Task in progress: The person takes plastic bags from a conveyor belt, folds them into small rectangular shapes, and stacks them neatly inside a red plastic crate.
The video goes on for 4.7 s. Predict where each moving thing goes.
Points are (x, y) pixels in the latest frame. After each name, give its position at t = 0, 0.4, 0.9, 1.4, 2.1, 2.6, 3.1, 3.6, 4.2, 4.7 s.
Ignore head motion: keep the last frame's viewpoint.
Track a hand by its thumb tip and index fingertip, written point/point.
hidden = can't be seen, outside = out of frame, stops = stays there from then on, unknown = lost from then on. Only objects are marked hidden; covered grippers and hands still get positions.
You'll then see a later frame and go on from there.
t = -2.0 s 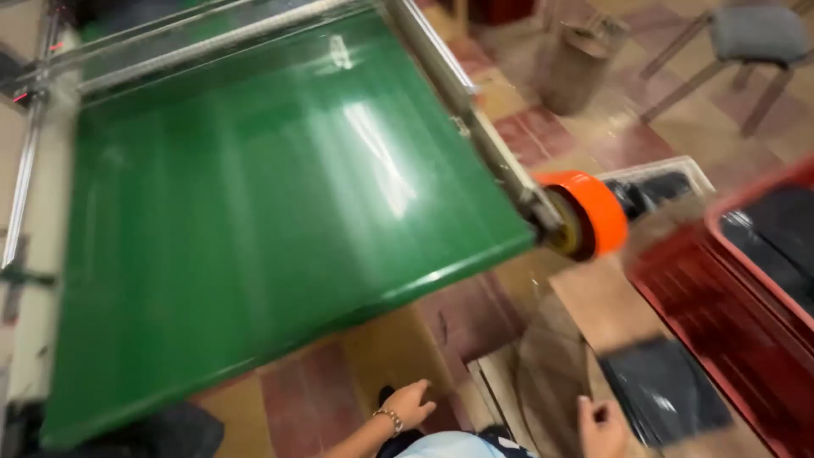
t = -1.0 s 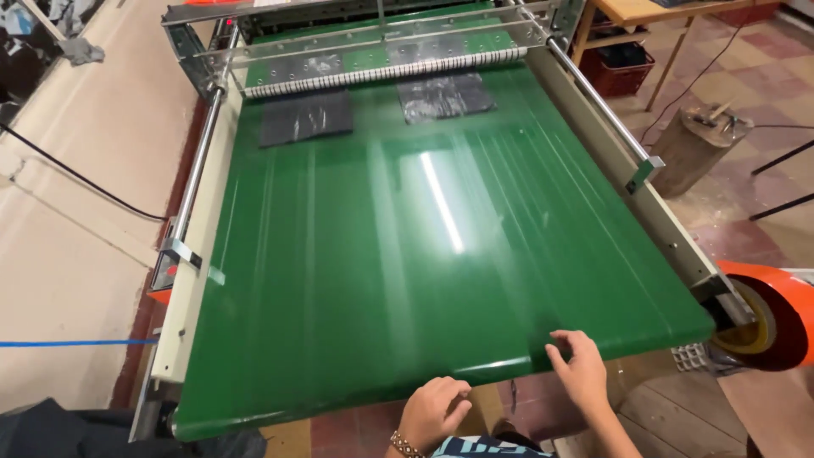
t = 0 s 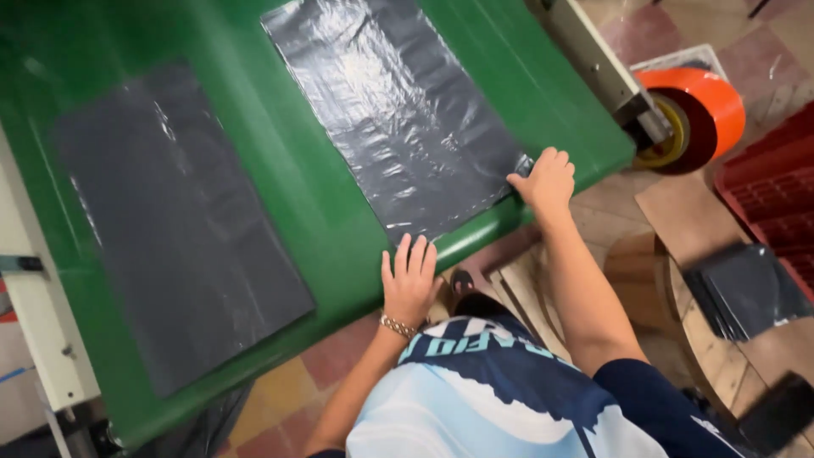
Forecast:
black plastic bag: (397, 108) (400, 117) (410, 98) (407, 119) (392, 110) (393, 114) (405, 139) (406, 137) (407, 139) (439, 149)
left hand: (443, 273)/(432, 247) (450, 268)/(427, 238) (413, 257)/(411, 248) (334, 127)/(324, 121) (320, 98)/(299, 83) (287, 126)/(340, 127) (334, 170)/(316, 167) (423, 158)/(402, 127) (373, 201)/(367, 204) (380, 136)/(410, 175)
right hand: (510, 181)/(546, 160) (513, 174)/(528, 167) (537, 190)/(527, 169) (464, 90)/(469, 68) (418, 68)/(427, 43) (451, 96)/(447, 90) (477, 152)/(469, 149) (388, 158)/(383, 120) (402, 181)/(389, 145) (446, 204)/(433, 194)

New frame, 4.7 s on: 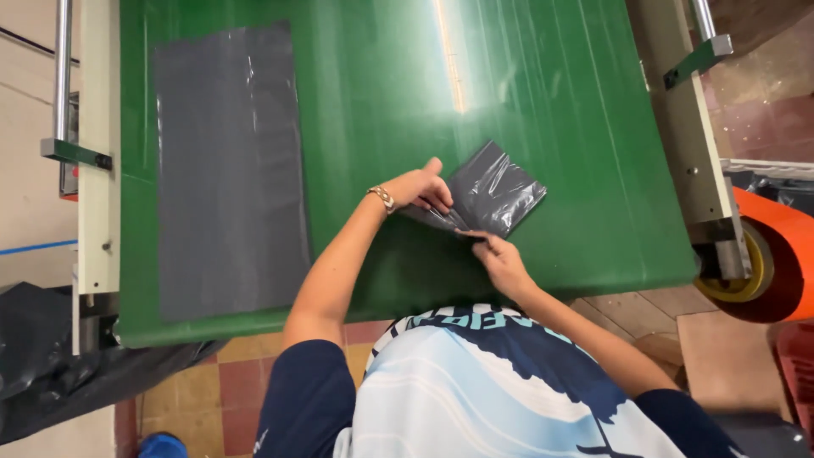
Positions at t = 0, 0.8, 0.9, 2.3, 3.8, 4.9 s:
black plastic bag: (483, 197) (499, 198) (492, 197) (465, 202) stops
black plastic bag: (232, 174) (232, 174) (232, 174) (238, 177) (281, 172) (267, 198)
left hand: (435, 158)/(451, 204) (464, 183)/(452, 174) (459, 189)/(443, 177) (193, 292)/(200, 284) (179, 133)/(155, 121) (167, 203)/(156, 194)
right hand: (474, 246)/(465, 231) (527, 230)/(536, 218) (526, 243)/(546, 222) (267, 249)/(259, 253) (283, 104)/(290, 75) (302, 208)/(286, 203)

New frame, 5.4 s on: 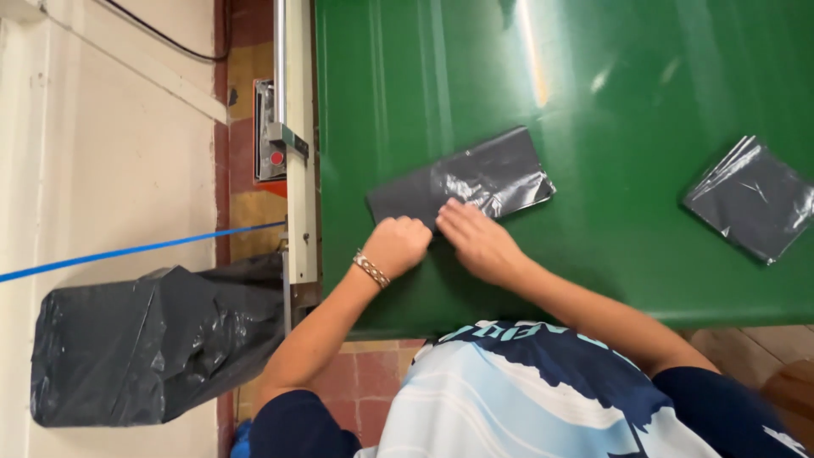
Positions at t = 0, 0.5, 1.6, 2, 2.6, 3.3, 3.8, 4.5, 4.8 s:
black plastic bag: (753, 200) (753, 200) (764, 199) (736, 196) (754, 207) outside hidden hidden hidden
black plastic bag: (460, 182) (492, 196) (759, 194) (730, 193) (750, 203) outside outside outside outside
left hand: (421, 241)/(419, 243) (449, 167)/(456, 190) (741, 168)/(710, 163) (722, 167)/(696, 163) (724, 181)/(716, 163) outside outside outside outside
right hand: (461, 244)/(439, 220) (513, 221)/(505, 211) (793, 213)/outside (782, 212)/outside (791, 224)/outside outside outside outside outside

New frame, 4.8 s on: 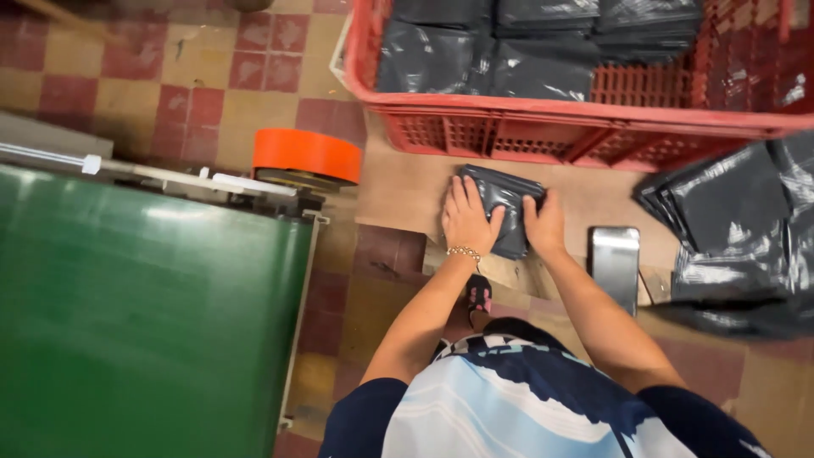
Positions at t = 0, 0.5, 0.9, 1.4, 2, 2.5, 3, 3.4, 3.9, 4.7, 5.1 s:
black plastic bag: hidden hidden hidden outside outside (121, 395) (121, 402) (103, 426) (165, 345) (136, 354) (150, 380)
left hand: (502, 210)/(467, 178) (380, 343)/(373, 329) (293, 446)/(297, 427) outside (172, 457)/(150, 448) (273, 452)/(219, 426) (246, 441)/(228, 431) outside (74, 408)/(71, 410) (150, 369)/(139, 363) (89, 449)/(127, 406)
right hand: (528, 196)/(539, 194) (465, 229)/(468, 216) (284, 378)/(280, 369) (229, 404)/(217, 396) (235, 352)/(229, 325) (259, 331)/(267, 301) (215, 347)/(205, 313) (235, 344)/(239, 346) (87, 276)/(130, 280) (114, 309)/(113, 278) (135, 336)/(127, 341)

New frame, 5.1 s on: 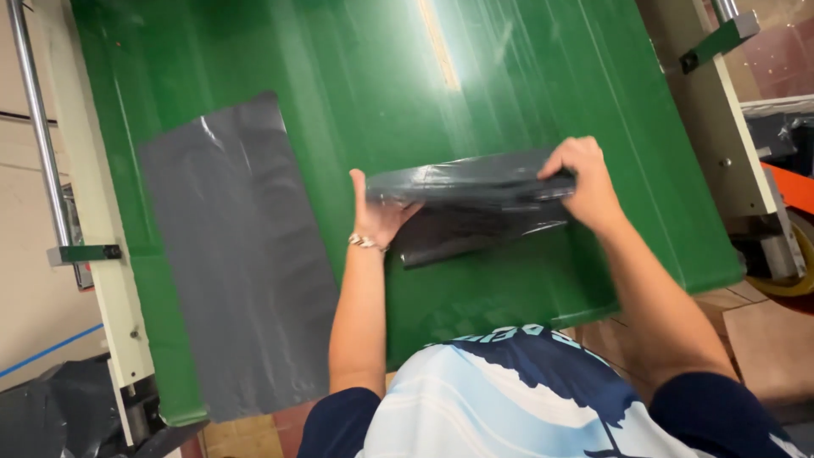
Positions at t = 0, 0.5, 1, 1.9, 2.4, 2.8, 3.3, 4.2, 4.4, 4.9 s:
black plastic bag: (473, 204) (485, 205) (466, 213) (519, 222) (529, 218) (513, 222) stops
black plastic bag: (239, 257) (239, 257) (239, 257) (239, 257) (239, 257) (239, 257) (258, 253) (261, 238) (279, 192) (284, 185)
left hand: (353, 169)/(399, 173) (419, 213)/(394, 188) (450, 255)/(419, 207) (466, 198)/(470, 217) (489, 205)/(474, 210) (443, 370)/(397, 316) (255, 401)/(245, 382) (145, 308)/(146, 296) (141, 184)/(138, 173) (188, 173)/(179, 170)
right hand: (542, 179)/(542, 179) (574, 184)/(554, 188) (494, 192)/(509, 149) (535, 248)/(532, 261) (565, 235)/(546, 238) (451, 336)/(439, 312) (348, 391)/(309, 379) (306, 252)/(303, 242) (276, 145)/(274, 130) (276, 129)/(283, 111)

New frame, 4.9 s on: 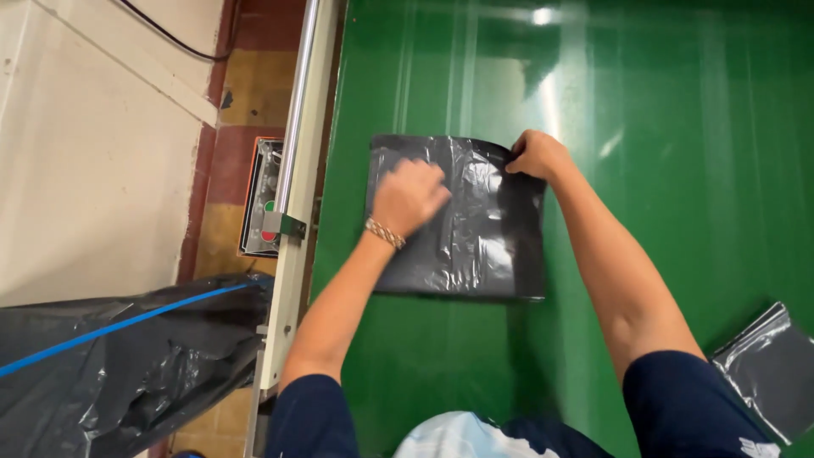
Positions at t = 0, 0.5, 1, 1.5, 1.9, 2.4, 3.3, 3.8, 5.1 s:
black plastic bag: (771, 375) (771, 375) (771, 375) (771, 375) (771, 375) (771, 375) (770, 374) (742, 363) hidden
black plastic bag: (458, 216) (450, 239) (445, 245) (446, 241) (454, 300) (464, 264) (720, 339) (691, 332) outside
left hand: (442, 186)/(435, 180) (340, 200)/(372, 207) (452, 256)/(440, 219) (390, 282)/(383, 285) (450, 308)/(448, 320) (444, 267)/(428, 269) (766, 342)/(742, 327) (748, 343)/(724, 313) outside
right hand: (507, 169)/(518, 154) (512, 270)/(511, 270) (435, 265)/(441, 229) (449, 276)/(456, 234) (448, 373)/(437, 360) (493, 294)/(485, 292) (805, 407)/outside (776, 390)/outside outside

